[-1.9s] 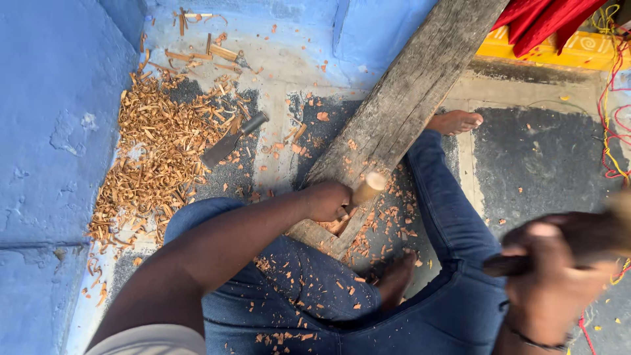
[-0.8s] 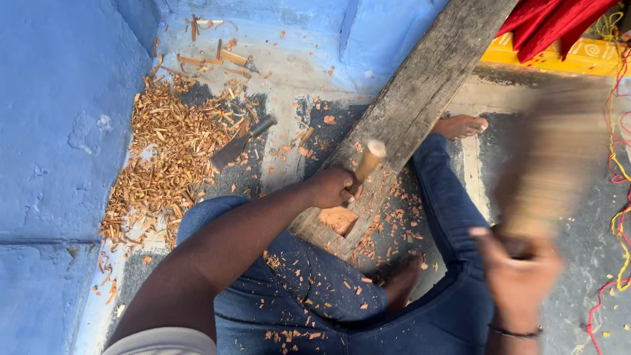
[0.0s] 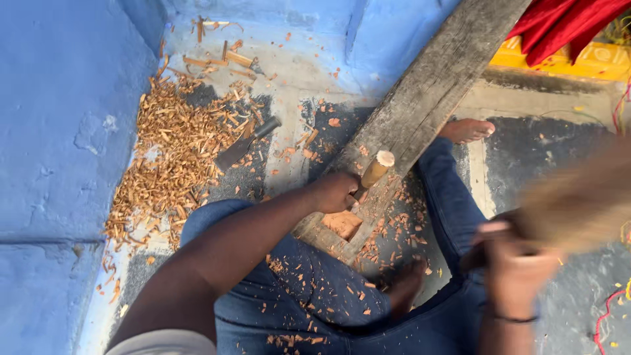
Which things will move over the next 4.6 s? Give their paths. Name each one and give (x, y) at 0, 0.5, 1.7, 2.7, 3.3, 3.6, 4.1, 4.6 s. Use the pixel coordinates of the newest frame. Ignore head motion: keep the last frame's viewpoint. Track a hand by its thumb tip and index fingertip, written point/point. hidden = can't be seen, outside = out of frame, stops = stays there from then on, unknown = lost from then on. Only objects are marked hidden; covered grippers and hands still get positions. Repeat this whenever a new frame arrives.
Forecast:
wooden mallet: (577, 207) (426, 179) (602, 220) (596, 204) (576, 221) (583, 148) (576, 210) (478, 155)
wooden-handled chisel: (369, 178) (371, 196) (362, 177) (357, 174) (355, 171) (360, 177) stops
right hand: (492, 220)/(493, 228) (451, 212)/(473, 202) (506, 176)/(520, 171) (513, 142)/(521, 149) (598, 204)/(572, 215) (510, 158)/(501, 177) (582, 181)/(573, 201) (443, 196)/(466, 192)

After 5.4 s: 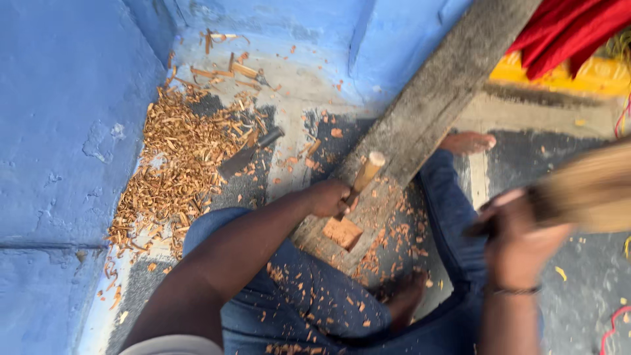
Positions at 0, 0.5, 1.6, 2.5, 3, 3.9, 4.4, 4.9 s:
wooden mallet: (582, 197) (441, 161) (579, 179) (404, 186) (430, 178) (499, 162) (466, 166) (495, 162)
wooden-handled chisel: (361, 182) (359, 184) (366, 198) (352, 204) (357, 194) (359, 194) (361, 194) (365, 191)
right hand: (507, 194)/(506, 209) (437, 207)/(456, 199) (503, 191)/(505, 196) (435, 226)/(454, 213) (433, 211)/(452, 209) (442, 213)/(463, 210) (432, 216)/(455, 210) (447, 217)/(470, 212)

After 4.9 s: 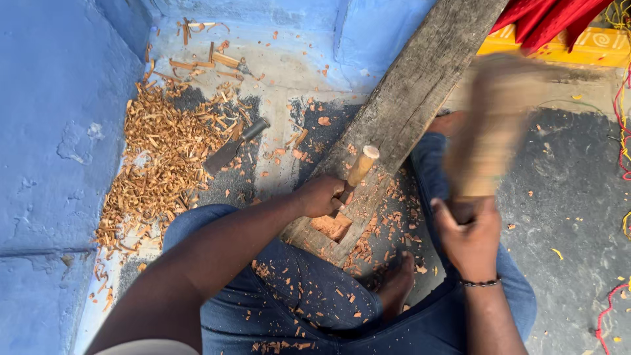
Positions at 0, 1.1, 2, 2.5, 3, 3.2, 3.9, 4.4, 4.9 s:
wooden mallet: (486, 143) (402, 184) (406, 173) (415, 172) (408, 178) (416, 186) (437, 175) (526, 218) (448, 175)
wooden-handled chisel: (354, 177) (351, 191) (358, 187) (366, 192) (361, 193) (368, 173) (382, 195) (372, 201) (375, 240)
left hand: (341, 206)/(343, 203) (347, 212)/(345, 207) (346, 209)/(349, 204) (351, 213)/(353, 208) (346, 225)/(352, 215) (361, 199)/(363, 189) (381, 209)/(387, 195) (389, 215)/(389, 205) (385, 254)/(384, 245)
right hand: (435, 202)/(459, 197) (427, 228)/(450, 218) (425, 219)/(445, 206) (440, 217)/(464, 203) (422, 231)/(440, 215) (405, 243)/(412, 226) (419, 237)/(428, 224) (502, 236)/(513, 215) (412, 220)/(432, 213)

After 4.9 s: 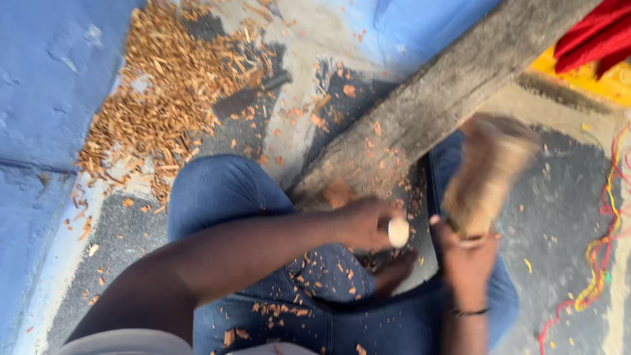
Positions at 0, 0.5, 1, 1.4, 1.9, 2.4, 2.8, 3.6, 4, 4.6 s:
wooden mallet: (485, 182) (594, 254) (543, 205) (567, 193) (503, 163) (446, 170) (575, 202) (449, 165) (572, 168) (599, 186)
wooden-handled chisel: (390, 230) (399, 164) (398, 170) (404, 170) (404, 171) (400, 175) (406, 172) (395, 170) (398, 169) (391, 162)
left hand: (398, 246)/(397, 236) (421, 184)/(421, 164) (413, 181)/(416, 171) (416, 183)/(422, 169) (419, 187)/(424, 175) (416, 185)/(423, 168) (415, 186)/(420, 172) (409, 181)/(408, 170) (412, 182)/(409, 174) (409, 175)/(403, 169)
right hand: (435, 218)/(456, 216) (559, 253)/(554, 245) (522, 192)/(531, 189) (518, 187)/(541, 189) (470, 194)/(494, 194) (482, 199)/(497, 187) (574, 190)/(566, 189) (466, 205)/(484, 194) (491, 180)/(499, 184) (535, 190)/(560, 185)

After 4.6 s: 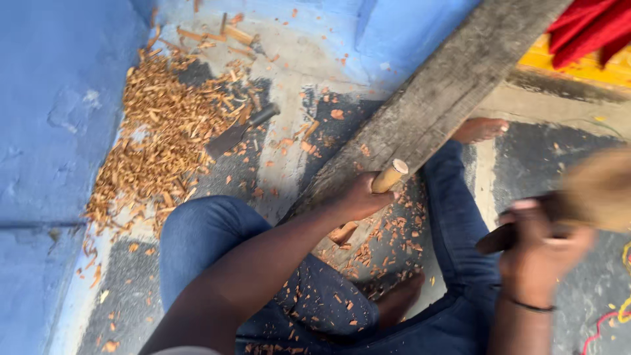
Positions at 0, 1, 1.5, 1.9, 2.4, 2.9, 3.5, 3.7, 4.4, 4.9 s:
wooden mallet: (592, 197) (425, 184) (425, 174) (566, 178) (574, 180) (529, 148) (558, 162) (501, 141) (428, 153) (438, 161)
wooden-handled chisel: (382, 182) (374, 186) (380, 195) (377, 181) (389, 183) (390, 177) (373, 167) (360, 169) (370, 165) (386, 176)
left hand: (402, 194)/(396, 188) (389, 197)/(392, 189) (393, 205)/(395, 190) (394, 192)/(394, 181) (398, 194)/(400, 186) (400, 193)/(397, 183) (389, 185)/(382, 181) (374, 182)/(369, 174) (373, 179)/(372, 169) (383, 186)/(383, 179)
right hand: (525, 205)/(551, 198) (446, 217)/(467, 207) (449, 213)/(471, 198) (488, 188)/(497, 191) (501, 190)/(520, 189) (471, 196)/(501, 195) (488, 207)/(518, 200) (460, 187)/(493, 182) (433, 208)/(456, 190) (440, 212)/(463, 193)

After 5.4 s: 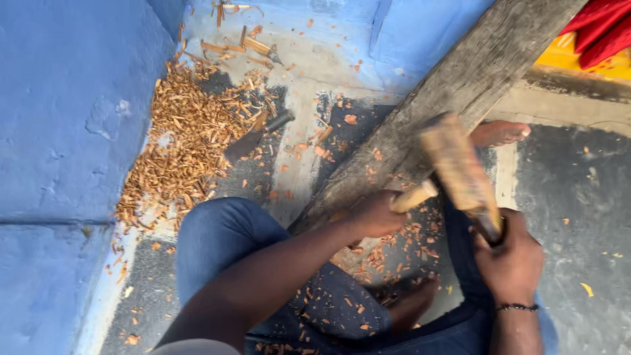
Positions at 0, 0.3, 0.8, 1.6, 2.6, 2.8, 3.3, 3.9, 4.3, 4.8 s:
wooden mallet: (463, 176) (565, 175) (522, 187) (490, 187) (550, 167) (430, 182) (436, 185) (456, 190) (455, 189) (456, 182)
wooden-handled chisel: (403, 202) (393, 200) (395, 195) (397, 199) (401, 190) (394, 209) (389, 193) (399, 193) (394, 193) (396, 197)
left hand: (408, 214)/(405, 204) (415, 209)/(413, 202) (414, 207)/(411, 202) (414, 208)/(407, 210) (416, 206)/(414, 197) (405, 224)/(398, 223) (402, 212)/(396, 191) (409, 209)/(403, 195) (402, 209)/(397, 197) (410, 210)/(413, 203)
right hand: (475, 229)/(500, 215) (473, 220)/(495, 218) (477, 228)/(505, 218) (465, 237)/(497, 234) (477, 224)/(509, 226) (453, 237)/(475, 226) (465, 239)/(485, 229) (463, 243)/(490, 233) (470, 241)/(498, 231) (457, 236)/(488, 224)

